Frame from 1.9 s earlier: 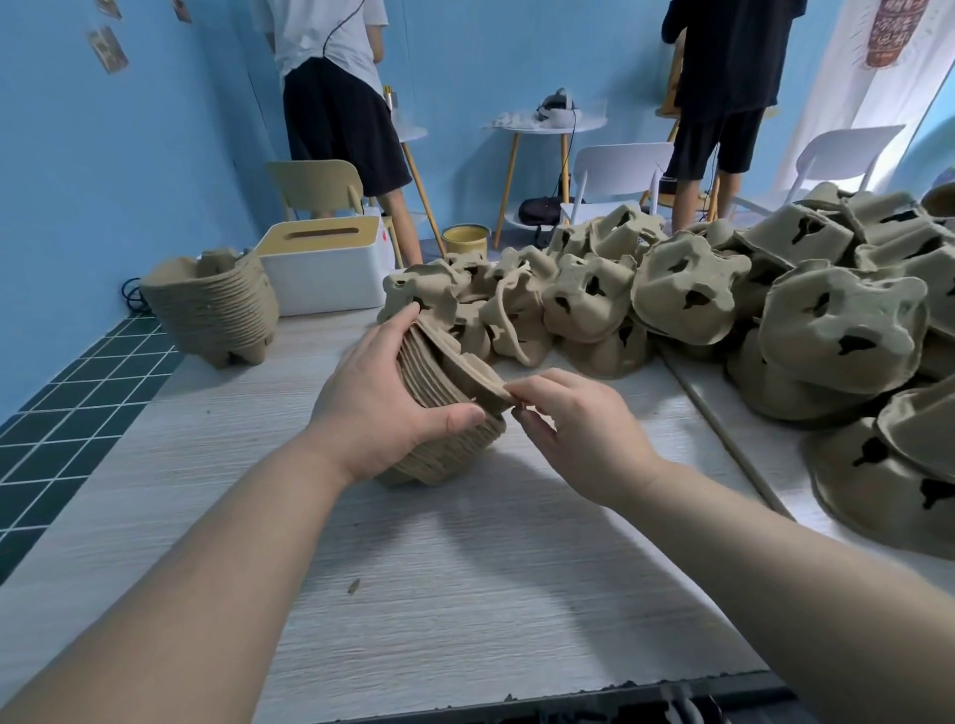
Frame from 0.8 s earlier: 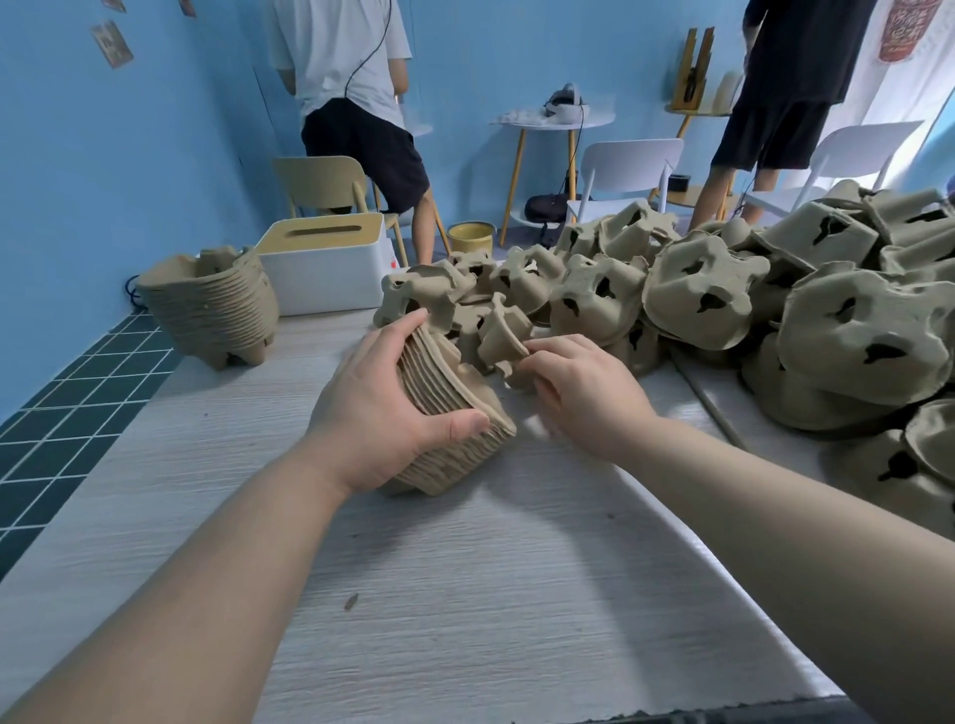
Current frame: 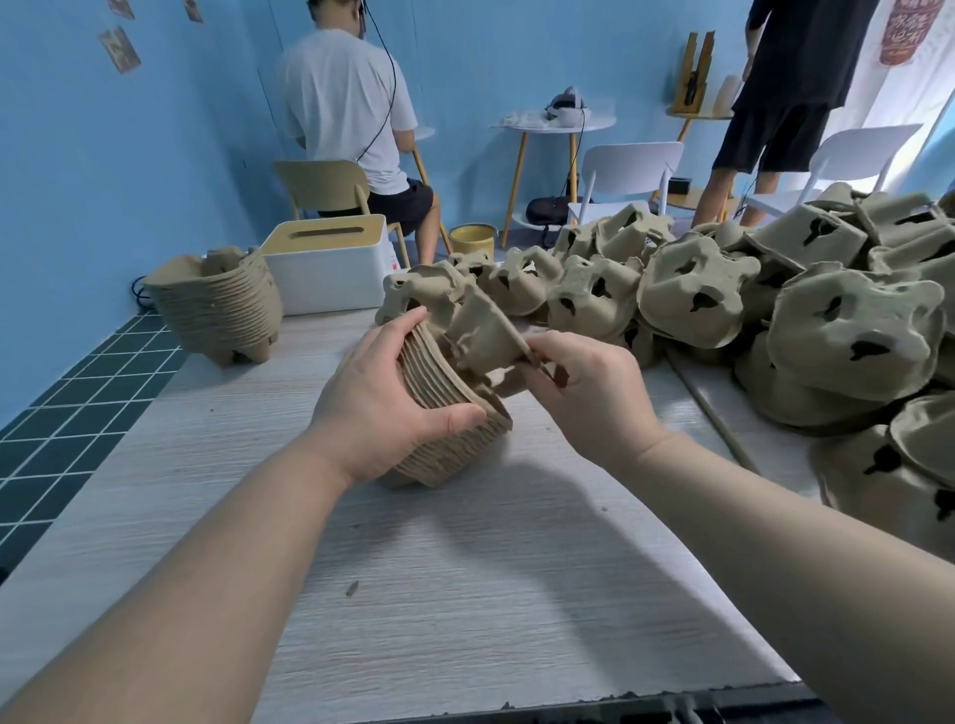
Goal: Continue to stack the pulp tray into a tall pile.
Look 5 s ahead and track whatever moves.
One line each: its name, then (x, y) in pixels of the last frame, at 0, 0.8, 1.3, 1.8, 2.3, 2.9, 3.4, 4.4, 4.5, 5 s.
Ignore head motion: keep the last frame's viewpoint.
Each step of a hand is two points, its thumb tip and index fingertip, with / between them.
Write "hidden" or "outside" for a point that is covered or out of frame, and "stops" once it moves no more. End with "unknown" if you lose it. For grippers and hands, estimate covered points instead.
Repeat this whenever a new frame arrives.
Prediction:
stack of nested pulp trays: (443, 409) (440, 408) (480, 393) (482, 393) (488, 402) (492, 436) (495, 446) stops
brown pulp tray: (489, 334) (460, 365) hidden hidden hidden hidden hidden hidden hidden hidden
brown pulp tray: (591, 297) (591, 297) (586, 302) (576, 317) (598, 360) (610, 393) (631, 421) (551, 367) (547, 379) (535, 398)
left hand: (502, 423)/(429, 304) (500, 421)/(426, 301) (527, 400)/(474, 287) (526, 401)/(474, 293) (545, 422)/(482, 300) (546, 458)/(489, 321) (548, 467)/(492, 326) (552, 473)/(484, 323) stops
right hand: (520, 364)/(512, 348) (503, 402)/(485, 392) (568, 329)/(568, 278) (575, 341)/(570, 301) (613, 407)/(609, 354) (621, 420)/(597, 385) (600, 453)/(616, 430) (609, 394)/(586, 372) (603, 420)/(582, 405) (583, 451)/(546, 432)

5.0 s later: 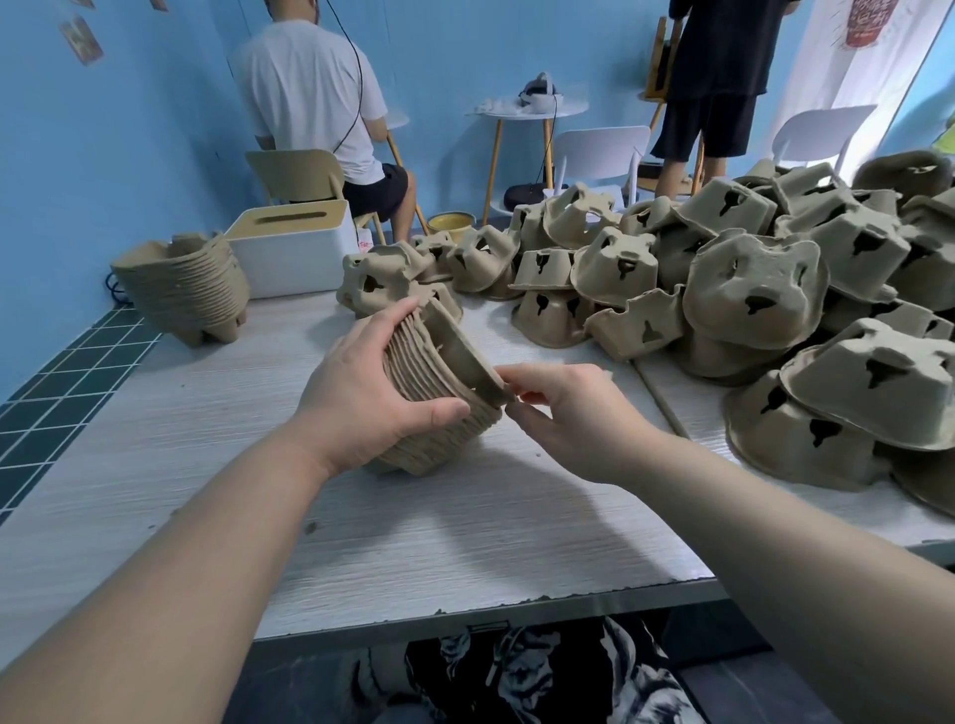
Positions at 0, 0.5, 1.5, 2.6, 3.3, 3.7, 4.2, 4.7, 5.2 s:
stack of nested pulp trays: (430, 397) (453, 387) (476, 385) (469, 395) (464, 397) (461, 389) (468, 371) (467, 372) (467, 380)
brown pulp tray: (637, 324) (637, 324) (602, 361) (580, 354) (501, 352) (491, 344) hidden hidden hidden
brown pulp tray: (615, 267) (615, 267) (615, 267) (615, 267) (615, 267) (615, 267) (561, 289) (567, 316) (590, 365)
left hand: (476, 412)/(421, 291) (495, 412)/(447, 284) (515, 404)/(470, 284) (508, 416)/(459, 294) (504, 413)/(457, 292) (505, 405)/(456, 285) (496, 382)/(456, 275) (508, 388)/(456, 277) (498, 394)/(457, 281)
right hand: (511, 400)/(480, 386) (547, 396)/(512, 347) (636, 361)/(616, 365) (607, 390)/(608, 392) (543, 383)/(524, 366) (530, 385)/(510, 370) (560, 300)/(569, 242) (575, 311)/(588, 262) (595, 373)/(614, 327)

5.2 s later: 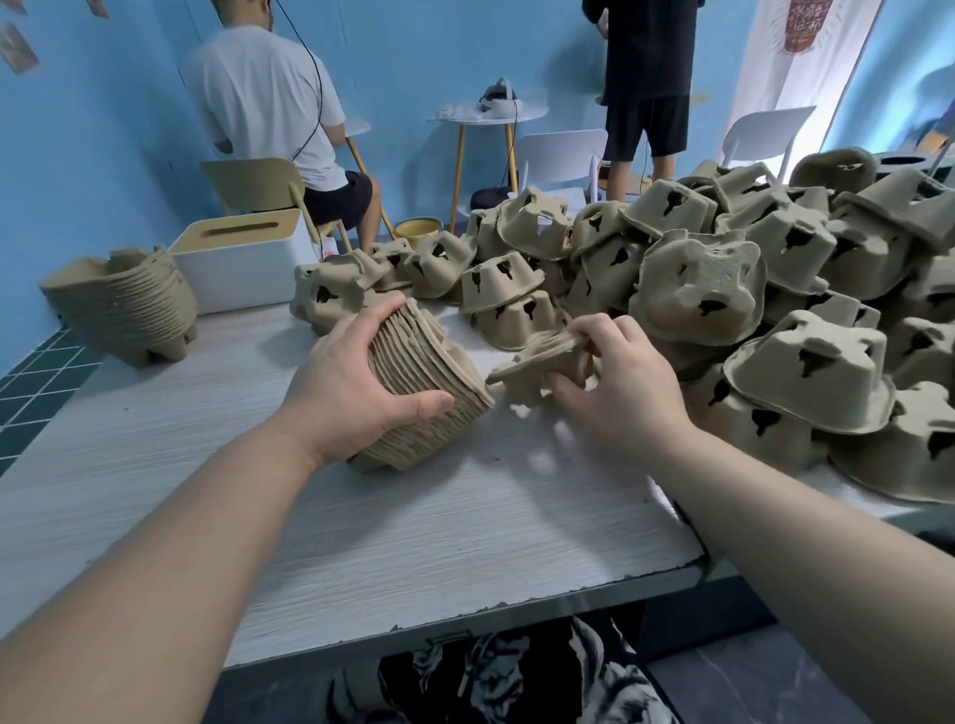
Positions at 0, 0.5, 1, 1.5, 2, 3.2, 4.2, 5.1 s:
stack of nested pulp trays: (419, 388) (419, 391) (413, 390) (406, 374) (399, 357) (400, 370) (404, 399) (400, 400)
brown pulp tray: (537, 367) (556, 360) (445, 337) hidden hidden hidden hidden hidden
brown pulp tray: (500, 281) (500, 281) (500, 281) (500, 281) (477, 277) (477, 292) (511, 361) (456, 339)
left hand: (451, 401)/(405, 289) (450, 406)/(404, 291) (461, 411)/(404, 293) (433, 384)/(383, 281) (421, 365)/(377, 272) (434, 383)/(382, 282) (447, 429)/(388, 304) (432, 418)/(385, 301)
right hand: (549, 374)/(565, 328) (571, 373)/(572, 367) (478, 364)/(468, 347) (498, 330)/(490, 305) (468, 302)/(485, 239) (478, 317)/(518, 241) (521, 384)/(557, 350) (507, 371)/(504, 368)

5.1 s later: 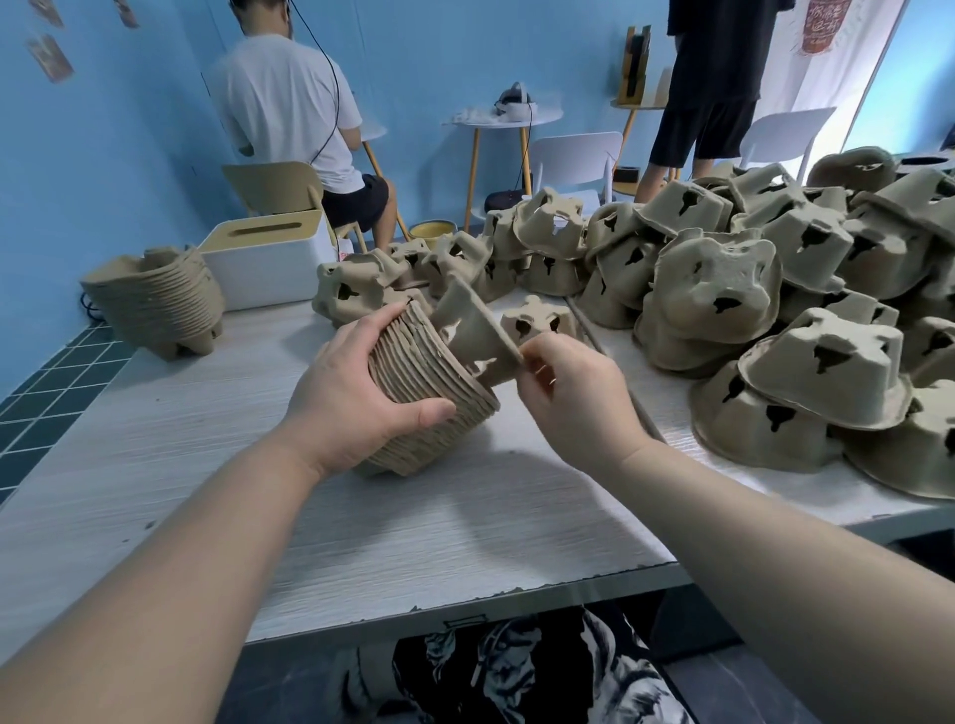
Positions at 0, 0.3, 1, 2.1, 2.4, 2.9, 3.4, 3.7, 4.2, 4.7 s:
stack of nested pulp trays: (421, 391) (422, 390) (423, 375) stops
brown pulp tray: (477, 330) (458, 344) hidden hidden hidden hidden hidden hidden hidden hidden
brown pulp tray: (537, 322) (537, 322) (527, 332) (550, 335) (548, 337) (503, 295) (463, 310) (460, 311) (460, 316) (479, 315)
left hand: (452, 408)/(407, 297) (455, 409)/(407, 297) (448, 385)/(401, 287) (459, 386)/(403, 285) (459, 383)/(402, 284) (453, 383)/(402, 284) (451, 382)/(402, 285) (452, 381)/(402, 284) (449, 388)/(402, 287) (459, 392)/(404, 287)
right hand: (524, 365)/(521, 363) (505, 381)/(492, 371) (541, 326)/(556, 284) (539, 371)/(574, 280) (554, 361)/(548, 305) (545, 295)/(538, 295) (510, 347)/(499, 345) (514, 357)/(480, 329) (521, 347)/(504, 334) (501, 298)/(484, 278)

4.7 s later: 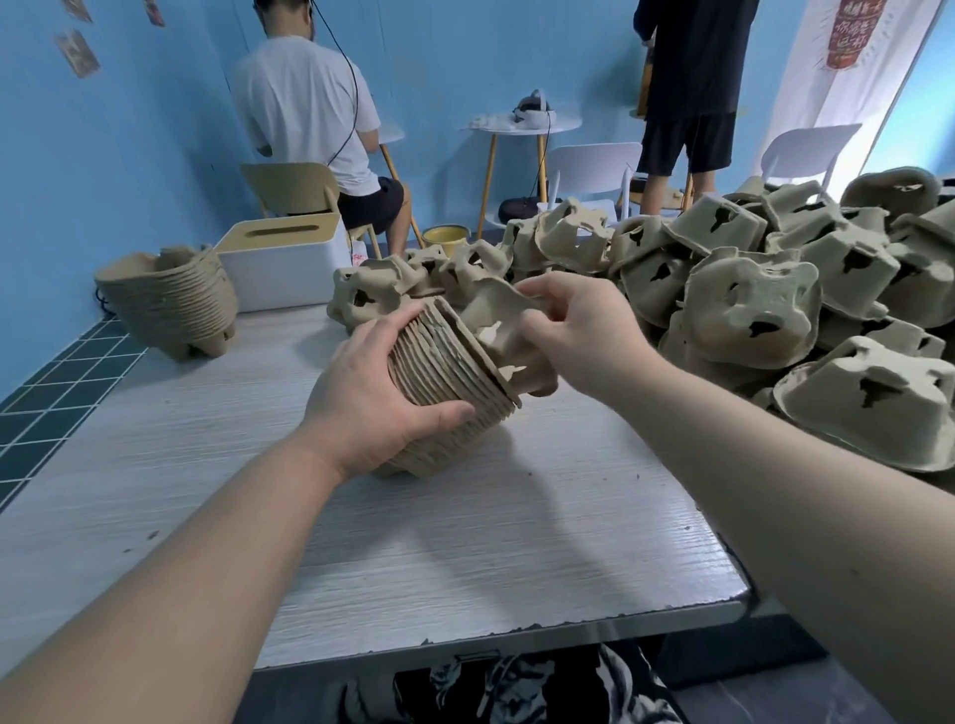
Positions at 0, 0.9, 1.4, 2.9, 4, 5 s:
stack of nested pulp trays: (443, 388) (441, 389) (443, 389) (436, 386) (285, 352) (353, 437)
brown pulp tray: (510, 336) (514, 347) (528, 327) (470, 344) hidden hidden
brown pulp tray: (370, 291) (370, 291) (370, 291) (370, 291) (362, 296) (482, 373)
brown pulp tray: hidden hidden hidden hidden (407, 343) (531, 424)
left hand: (479, 411)/(424, 297) (474, 413)/(424, 299) (469, 412)/(424, 299) (474, 407)/(421, 296) (307, 358)/(263, 282) (376, 463)/(336, 336)
right hand: (526, 313)/(508, 291) (572, 363)/(562, 357) (540, 310)/(547, 304) (507, 385)/(471, 346) (389, 277)/(393, 255) (530, 362)/(508, 314)

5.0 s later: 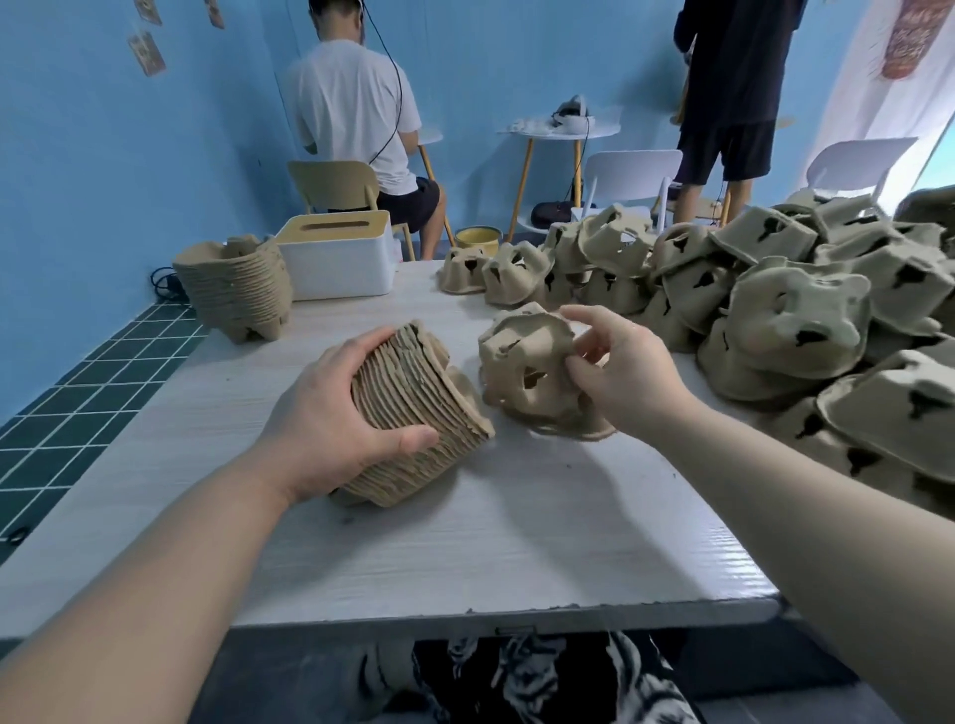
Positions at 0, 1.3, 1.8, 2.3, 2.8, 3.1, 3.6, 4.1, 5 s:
stack of nested pulp trays: (410, 417) (429, 421) stops
brown pulp tray: (530, 366) (566, 384) (503, 378) (482, 388) (471, 394) hidden hidden hidden hidden
brown pulp tray: (522, 318) (538, 339) (538, 339) (538, 339) (538, 339) (530, 334) (515, 342) (524, 377) (494, 374)
brown pulp tray: (575, 417) (606, 376) stops
left hand: (435, 441)/(396, 324) (454, 451)/(412, 333) (450, 452)/(404, 333) (449, 456)/(405, 331) (501, 436)/(456, 323) (502, 436)/(449, 315) (496, 431)/(445, 308) stops
right hand: (575, 359)/(555, 311) (556, 420)/(542, 402) (549, 416)/(538, 403) (513, 444)/(514, 443) (508, 451)/(482, 414) (535, 349)/(549, 284) (542, 362)/(521, 332) (553, 397)/(555, 363) (524, 414)/(518, 405)

